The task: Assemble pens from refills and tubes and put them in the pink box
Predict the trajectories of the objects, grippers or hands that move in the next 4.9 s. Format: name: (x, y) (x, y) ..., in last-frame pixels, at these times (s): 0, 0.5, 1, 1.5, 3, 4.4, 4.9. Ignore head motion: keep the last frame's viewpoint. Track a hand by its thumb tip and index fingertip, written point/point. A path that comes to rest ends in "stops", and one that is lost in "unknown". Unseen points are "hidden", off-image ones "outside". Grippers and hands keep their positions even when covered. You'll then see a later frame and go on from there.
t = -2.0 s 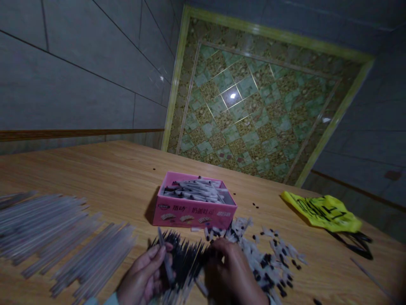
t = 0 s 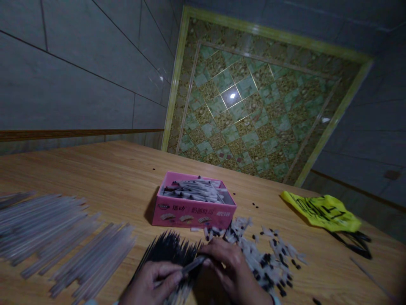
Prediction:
translucent pen tube: (187, 269) (181, 270) (183, 267) (205, 189) hidden hidden hidden
translucent pen tube: hidden hidden hidden hidden (156, 240) (166, 253) (168, 256)
left hand: (186, 272)/(190, 284) (182, 275)/(186, 280) (177, 271)/(186, 268) (155, 249)/(164, 237) (162, 237)/(164, 234) (167, 247)/(164, 246) (173, 250)/(170, 252)
right hand: (206, 259)/(197, 257) (201, 261)/(196, 269) (198, 259)/(195, 268) (218, 187)/(217, 184) (191, 291)/(185, 292) unknown

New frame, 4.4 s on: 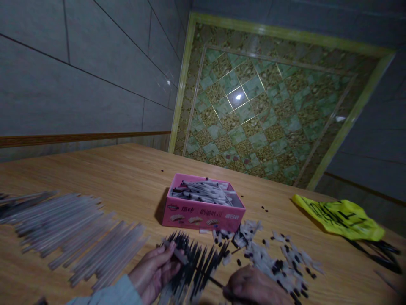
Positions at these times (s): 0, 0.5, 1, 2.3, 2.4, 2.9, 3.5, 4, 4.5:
left hand: (177, 248)/(175, 246) (183, 250)/(181, 252) (179, 248)/(179, 248) (188, 252)/(180, 256) (188, 251)/(180, 257) (188, 254)/(177, 253) stops

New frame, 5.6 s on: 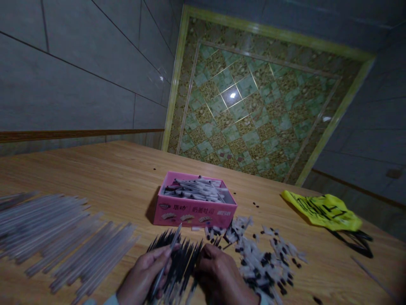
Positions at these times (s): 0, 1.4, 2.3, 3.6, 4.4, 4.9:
translucent pen tube: (166, 261) (170, 265) (187, 265) (185, 276) (189, 277) (189, 277)
small translucent pen cap: hidden hidden (211, 241) (205, 265) (204, 269) (205, 269)
left hand: (173, 246)/(178, 247) (177, 251)/(181, 257) (185, 264)/(191, 274) unknown

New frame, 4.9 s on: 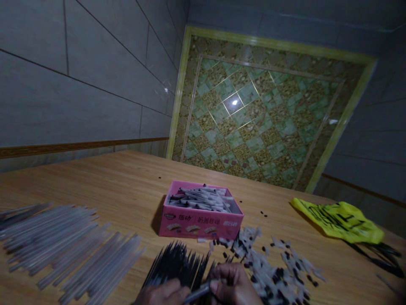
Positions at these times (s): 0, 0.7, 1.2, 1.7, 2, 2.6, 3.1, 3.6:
translucent pen tube: (195, 294) (218, 201) hidden hidden hidden hidden hidden hidden
translucent pen tube: hidden hidden hidden (164, 243) (173, 262) (173, 264) (176, 269) (174, 266)
black pen refill: hidden hidden hidden hidden (198, 281) (207, 284) (219, 287) (209, 268)
right hand: (209, 283)/(214, 293) (233, 202)/(232, 203) (221, 235)/(218, 228) (207, 304)/(201, 303) (211, 285)/(204, 282) unknown

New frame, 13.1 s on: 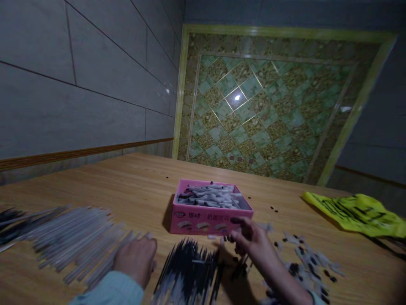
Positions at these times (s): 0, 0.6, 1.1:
left hand: (151, 261)/(154, 253) (142, 267)/(154, 250) (148, 263)/(153, 264)
right hand: (231, 230)/(232, 219) (215, 277)/(204, 269) (213, 284)/(205, 279)

